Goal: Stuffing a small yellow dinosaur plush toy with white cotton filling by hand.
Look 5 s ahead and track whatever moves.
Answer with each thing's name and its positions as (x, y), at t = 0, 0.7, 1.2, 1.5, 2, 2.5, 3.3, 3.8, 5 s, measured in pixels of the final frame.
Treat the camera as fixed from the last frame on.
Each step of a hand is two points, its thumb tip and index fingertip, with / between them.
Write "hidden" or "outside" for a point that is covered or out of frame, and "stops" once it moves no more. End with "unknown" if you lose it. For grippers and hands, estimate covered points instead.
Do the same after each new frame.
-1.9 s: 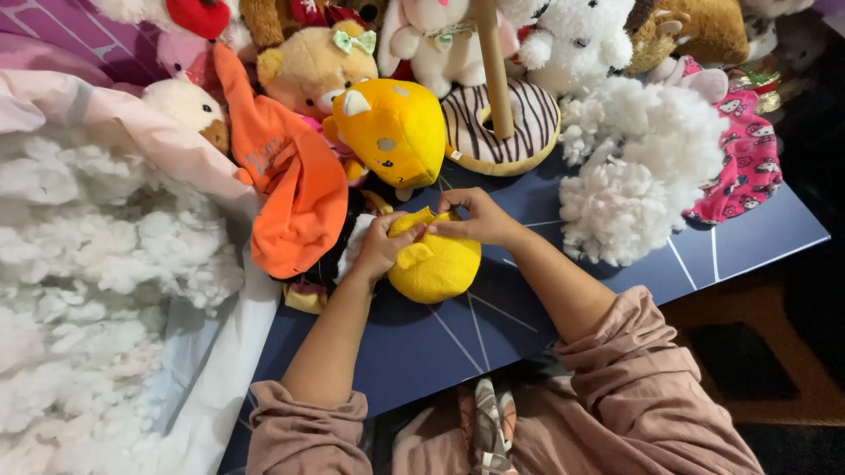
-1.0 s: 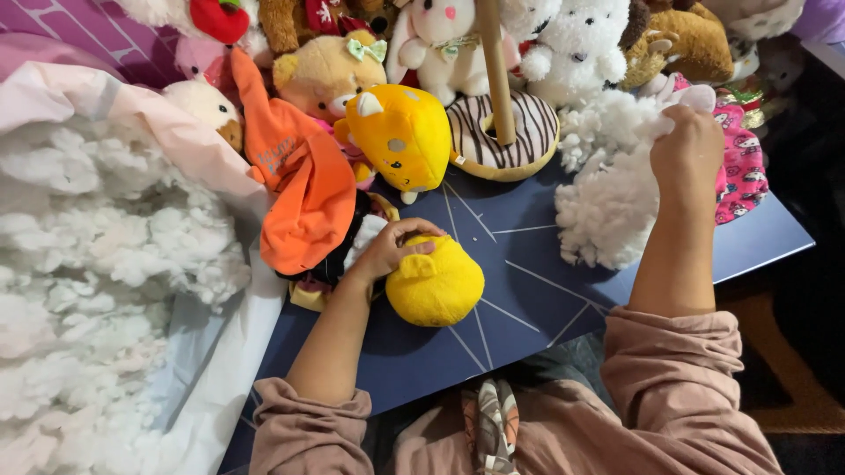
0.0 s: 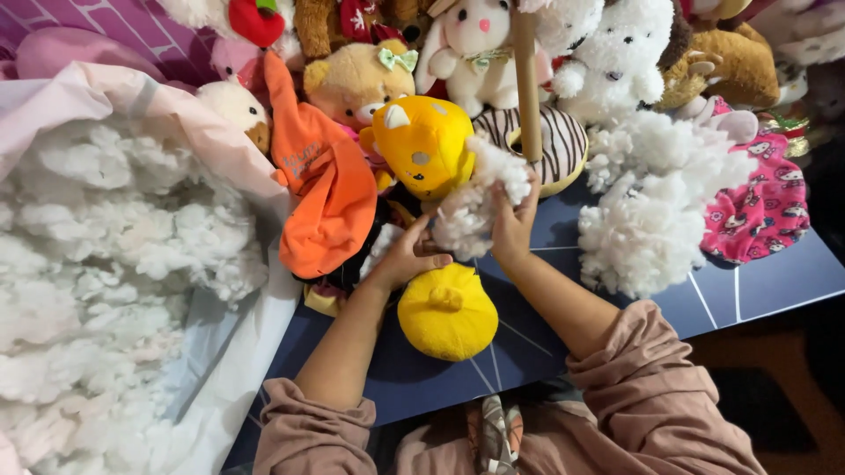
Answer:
handful of white cotton filling: (477, 201) (444, 224) (463, 227) (452, 233) (450, 232) (451, 231) (466, 234) (454, 234) (461, 236)
left hand: (451, 263)/(434, 207) (447, 246)/(427, 212) (452, 245)/(425, 207) (450, 230)/(434, 220) (434, 214)/(434, 215) (433, 221)/(439, 223) (452, 241)/(431, 206) (439, 235)/(432, 212) (438, 226)/(440, 214)
right hand: (500, 179)/(519, 167) (441, 265)/(442, 208) (465, 226)/(458, 209) (449, 243)/(450, 208) (455, 215)/(451, 214) (441, 266)/(445, 201) (471, 214)/(475, 201) (447, 241)/(450, 218) (457, 217)/(457, 214)

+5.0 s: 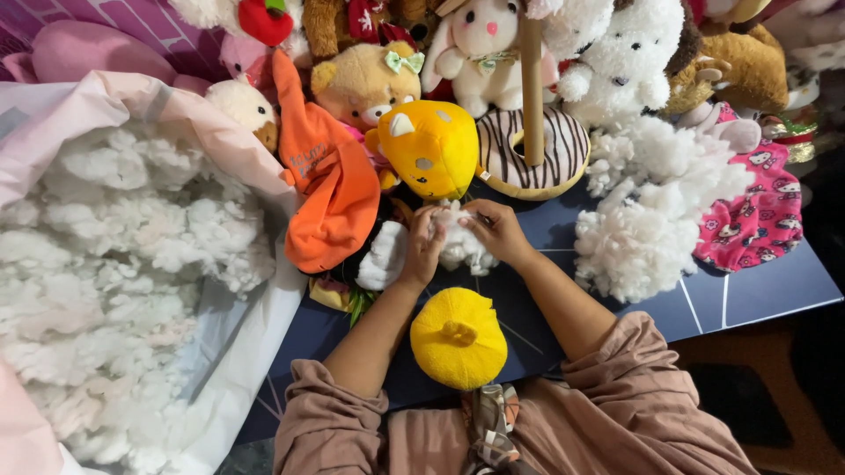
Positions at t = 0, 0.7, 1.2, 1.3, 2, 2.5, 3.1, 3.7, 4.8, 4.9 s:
handful of white cotton filling: (461, 239) (470, 245) (463, 227) (462, 231) (467, 244) (457, 237) (463, 240) (450, 218) (450, 232) (447, 231)
left hand: (440, 224)/(442, 211) (454, 244)/(457, 220) (457, 233)/(447, 219) (451, 229)/(447, 219) (445, 225)/(447, 221) (451, 227)/(446, 216) (432, 220)/(441, 199) (455, 227)/(427, 206) (453, 229)/(437, 210) (452, 228)/(436, 209)
right hand: (459, 216)/(459, 213) (466, 208)/(459, 199) (470, 206)/(478, 196) (468, 207)/(472, 200) (464, 209)/(469, 200) (451, 232)/(452, 213) (457, 223)/(454, 199) (450, 235)/(460, 192) (460, 215)/(470, 210) (461, 214)/(460, 208)

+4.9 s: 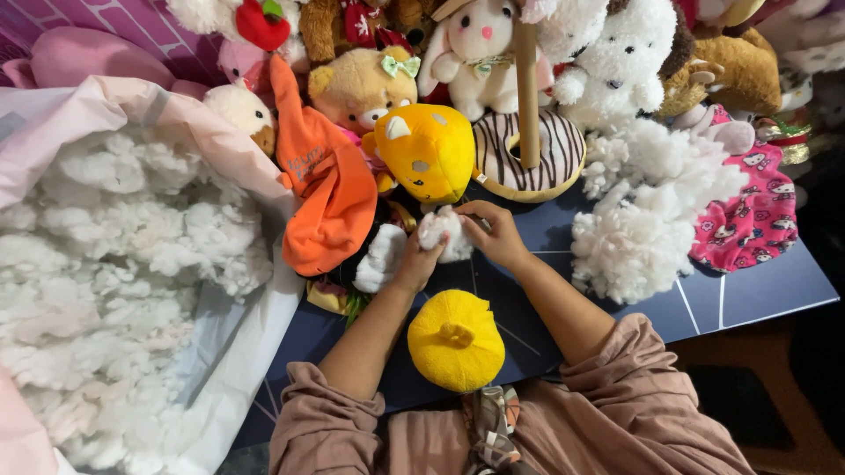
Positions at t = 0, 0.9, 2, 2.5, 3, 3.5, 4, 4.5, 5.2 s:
left hand: (450, 231)/(434, 212) (414, 223)/(413, 215) (454, 233)/(425, 213) (429, 219)/(435, 214) (416, 216)/(430, 216) (448, 225)/(446, 226) (430, 214)/(430, 217) (429, 218)/(435, 204) (420, 213)/(434, 214)
right hand: (459, 216)/(457, 211) (450, 234)/(447, 221) (464, 215)/(471, 195) (461, 224)/(467, 211) (461, 225)/(462, 214) (458, 226)/(458, 212) (457, 229)/(462, 211) (450, 230)/(452, 216) (450, 227)/(449, 215)

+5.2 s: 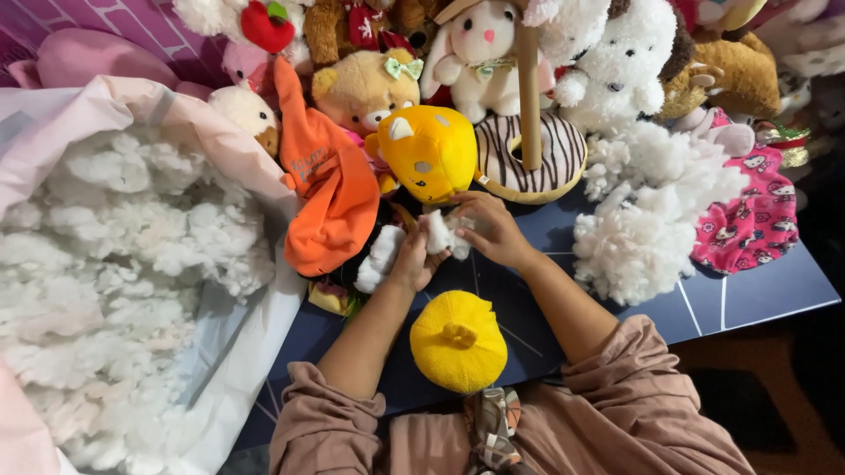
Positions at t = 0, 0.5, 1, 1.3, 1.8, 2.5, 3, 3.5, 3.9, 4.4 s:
small tuft of white cotton: hidden hidden (502, 239) (492, 219) (514, 215) stops
left hand: (422, 216)/(436, 217) (416, 210)/(434, 214) (409, 211)/(423, 212) (421, 214)/(433, 213) (424, 222)/(438, 216) (412, 220)/(456, 218) (446, 235)/(444, 218) (442, 239)/(449, 216) (442, 232)/(440, 207) (445, 238)/(449, 218)
right hand: (452, 229)/(452, 217) (444, 250)/(445, 229) (489, 225)/(486, 221) (462, 226)/(479, 190) (440, 243)/(443, 223) (465, 222)/(461, 209) (470, 235)/(453, 235) (448, 239)/(446, 237) (453, 240)/(455, 215) (451, 234)/(450, 226)

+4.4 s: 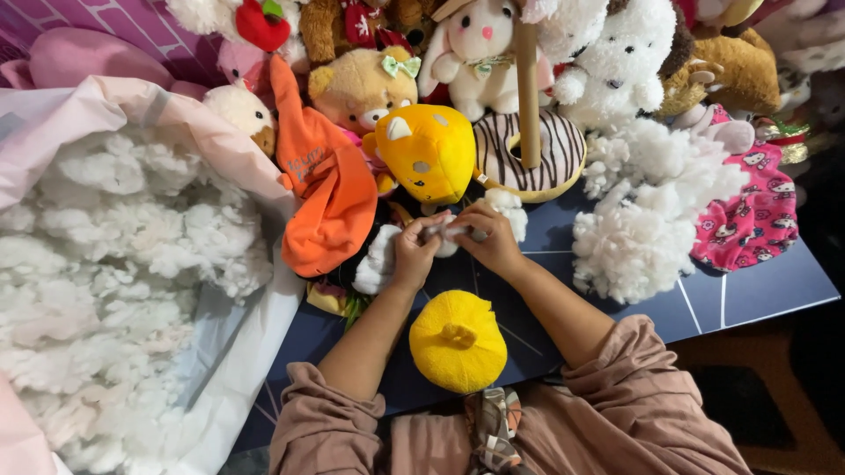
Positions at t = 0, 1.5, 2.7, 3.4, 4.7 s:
small yellow dinosaur plush: (458, 340) (458, 340) (458, 340) (459, 257) (447, 256)
handful of white cotton filling: (445, 235) (447, 233) (486, 199) (496, 193) (466, 248)
left hand: (443, 237)/(447, 216) (462, 240)/(451, 222) (467, 257)/(460, 241) (453, 296)/(472, 228) (446, 250)/(445, 250)
right hand: (449, 233)/(448, 224) (456, 222)/(456, 215) (482, 206)/(486, 178) (503, 197)/(509, 172) (472, 243)/(453, 241)

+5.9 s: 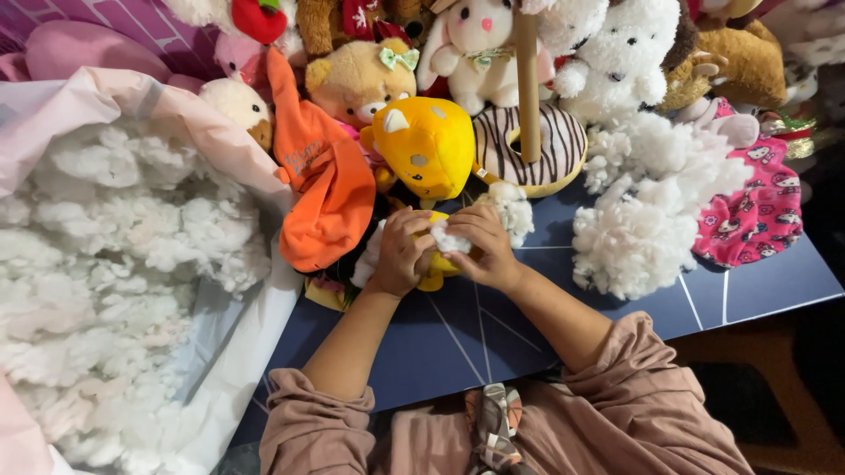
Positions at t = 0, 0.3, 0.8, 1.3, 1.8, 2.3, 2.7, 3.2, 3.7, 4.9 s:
left hand: (430, 243)/(435, 243) (439, 245)/(439, 246) (441, 248)/(440, 248) (450, 252)/(449, 254) (446, 274)/(439, 218) (460, 267)/(446, 223) (463, 265)/(441, 222) (476, 269)/(456, 228) (454, 257)/(430, 217) (444, 249)/(447, 217)
right hand: (442, 253)/(444, 230) (444, 243)/(444, 245) (443, 243)/(446, 237) (444, 244)/(434, 243) (459, 252)/(447, 241) (448, 241)/(458, 235) (450, 249)/(450, 247) (451, 232)/(459, 228) (456, 236)/(460, 212) (448, 239)/(451, 235)

